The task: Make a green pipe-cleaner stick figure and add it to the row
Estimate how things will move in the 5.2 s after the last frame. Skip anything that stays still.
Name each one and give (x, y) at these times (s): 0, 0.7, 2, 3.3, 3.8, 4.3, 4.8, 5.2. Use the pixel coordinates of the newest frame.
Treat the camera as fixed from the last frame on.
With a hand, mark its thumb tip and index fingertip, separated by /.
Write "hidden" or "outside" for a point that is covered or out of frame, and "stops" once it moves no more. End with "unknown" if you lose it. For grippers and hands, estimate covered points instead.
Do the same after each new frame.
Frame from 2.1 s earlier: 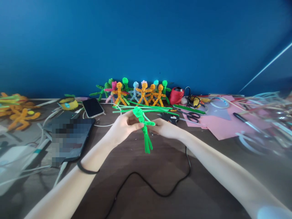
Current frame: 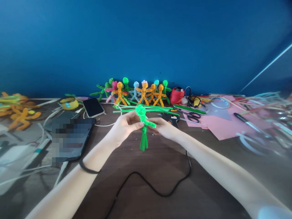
left hand: (147, 124)/(143, 122) (140, 122)/(138, 123) (142, 119)/(142, 120) (146, 121)/(148, 118) (142, 119)/(142, 119) (143, 123)/(144, 122) (150, 126)/(154, 121) (146, 120)/(148, 118)
right hand: (144, 123)/(148, 130) (144, 131)/(146, 135) (145, 127)/(143, 133) (147, 121)/(151, 127) (145, 129)/(146, 133) (151, 121)/(156, 128) (149, 120)/(153, 125) (147, 120)/(149, 120)

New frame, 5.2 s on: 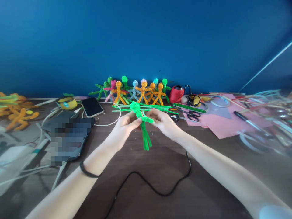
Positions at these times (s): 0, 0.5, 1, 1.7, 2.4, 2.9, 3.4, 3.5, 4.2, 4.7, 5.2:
green pipe-cleaner stick figure: (142, 123) (140, 121) (140, 125) (141, 125) (141, 126) (142, 125) (138, 126) (138, 127) (138, 126) (136, 124) (134, 117)
long green pipe cleaner: hidden hidden hidden hidden hidden hidden hidden hidden hidden (151, 107) (152, 98)
left hand: (145, 119)/(147, 117) (141, 117)/(140, 119) (142, 119)/(142, 120) (145, 121)/(143, 121) (143, 123)/(147, 121) (144, 123)/(147, 121) (144, 124)/(147, 121) (144, 124)/(147, 122) (146, 124)/(144, 123) (136, 116)/(143, 115) (133, 113)/(135, 110)
right hand: (146, 120)/(148, 120) (143, 123)/(144, 121) (146, 122)/(145, 119) (146, 122)/(149, 123) (146, 127)/(150, 128) (148, 125)/(153, 124) (143, 124)/(146, 129) (143, 124)/(145, 130) (153, 112)/(154, 117) (175, 113)/(173, 113) (177, 108)/(174, 107)

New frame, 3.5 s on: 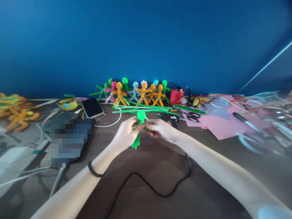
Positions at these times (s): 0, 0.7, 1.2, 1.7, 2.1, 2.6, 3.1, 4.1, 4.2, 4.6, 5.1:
green pipe-cleaner stick figure: (139, 128) (139, 127) (137, 125) (135, 118) (124, 113) (121, 113) (132, 121) (139, 124) stops
long green pipe cleaner: hidden hidden (152, 108) (153, 99) (168, 116) (167, 127) (170, 127) (181, 131) stops
left hand: (145, 125)/(148, 123) (146, 125)/(145, 124) (137, 117)/(144, 116) (134, 114)/(136, 111) (123, 107)/(122, 108) (121, 107)/(119, 109) (134, 114)/(132, 115) (141, 121)/(141, 117) (141, 121)/(141, 118) (140, 120)/(141, 119) (140, 118)/(141, 120)
right hand: (144, 125)/(146, 130) (154, 113)/(154, 118) (175, 114)/(173, 114) (177, 109)/(174, 108) (181, 117)/(179, 119) (192, 112)/(188, 114) (145, 134)/(146, 132) (146, 120)/(148, 125) (146, 120)/(147, 124) (144, 124)/(146, 121) (145, 124)/(146, 121)

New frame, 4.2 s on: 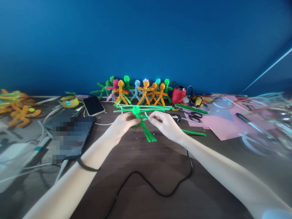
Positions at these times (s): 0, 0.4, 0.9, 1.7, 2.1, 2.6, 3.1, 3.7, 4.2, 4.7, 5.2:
green pipe-cleaner stick figure: (142, 122) (142, 121) (141, 123) (140, 124) (141, 131) (143, 136) (143, 133) (138, 123) (141, 130) (141, 133) (143, 134)
long green pipe cleaner: (183, 131) (181, 131) (182, 132) (189, 136) (186, 132) (182, 129) (180, 128) (178, 128) (197, 136) (185, 130) (187, 131)
left hand: (144, 120)/(144, 116) (143, 118)/(143, 117) (143, 117)/(144, 118) (143, 118)/(144, 119) (145, 126)/(146, 126) (147, 132)/(146, 135) (145, 128)/(142, 133) (140, 117)/(140, 120) (145, 122)/(146, 124) (144, 128)/(141, 134) (148, 129)/(148, 134)
right hand: (149, 118)/(150, 123) (147, 123)/(148, 120) (148, 122)/(149, 119) (147, 123)/(149, 121) (146, 128)/(149, 128) (146, 127)/(147, 128) (146, 124)/(148, 126) (145, 126)/(143, 126) (150, 122)/(149, 122) (149, 124)/(150, 127) (150, 121)/(150, 125)

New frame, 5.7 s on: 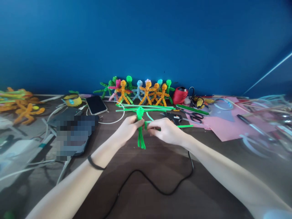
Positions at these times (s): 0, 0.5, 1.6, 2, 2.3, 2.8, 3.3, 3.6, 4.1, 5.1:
green pipe-cleaner stick figure: (140, 127) (144, 133) (144, 129) (145, 133) (144, 130) (144, 132) (140, 126) (141, 129) (140, 129) (138, 125)
long green pipe cleaner: (180, 127) (187, 123) (190, 122) (190, 119) (195, 123) (195, 125) (191, 128) (189, 126) (190, 125) (149, 125)
left hand: (146, 120)/(144, 125) (151, 129)/(151, 133) (150, 123)/(149, 129) (152, 131)/(151, 134) (150, 127)/(151, 131) (152, 129)/(152, 134) (147, 123)/(147, 124) (148, 127)/(149, 129) (147, 127)/(147, 132) (148, 122)/(146, 126)
right hand: (149, 131)/(148, 134) (154, 126)/(151, 129) (156, 127)/(154, 130) (157, 125)/(156, 127) (156, 123)/(156, 125) (155, 123)/(155, 126) (153, 130)/(152, 134) (153, 129)/(153, 133) (153, 123)/(156, 127) (152, 130)/(152, 135)

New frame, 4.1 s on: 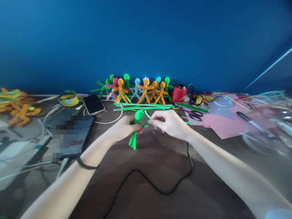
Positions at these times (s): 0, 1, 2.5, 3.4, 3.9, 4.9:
long green pipe cleaner: (188, 123) (146, 124) (148, 126) (148, 127) (149, 127) (148, 125)
left hand: (144, 127)/(144, 131) (145, 121)/(142, 126) (146, 128)/(146, 131) (148, 128)/(146, 131) (148, 132)/(148, 135) (146, 124)/(144, 128)
right hand: (150, 122)/(153, 126) (148, 130)/(149, 135) (151, 125)/(152, 129) (151, 128)/(151, 132) (151, 124)/(152, 128) (148, 131)/(151, 133)

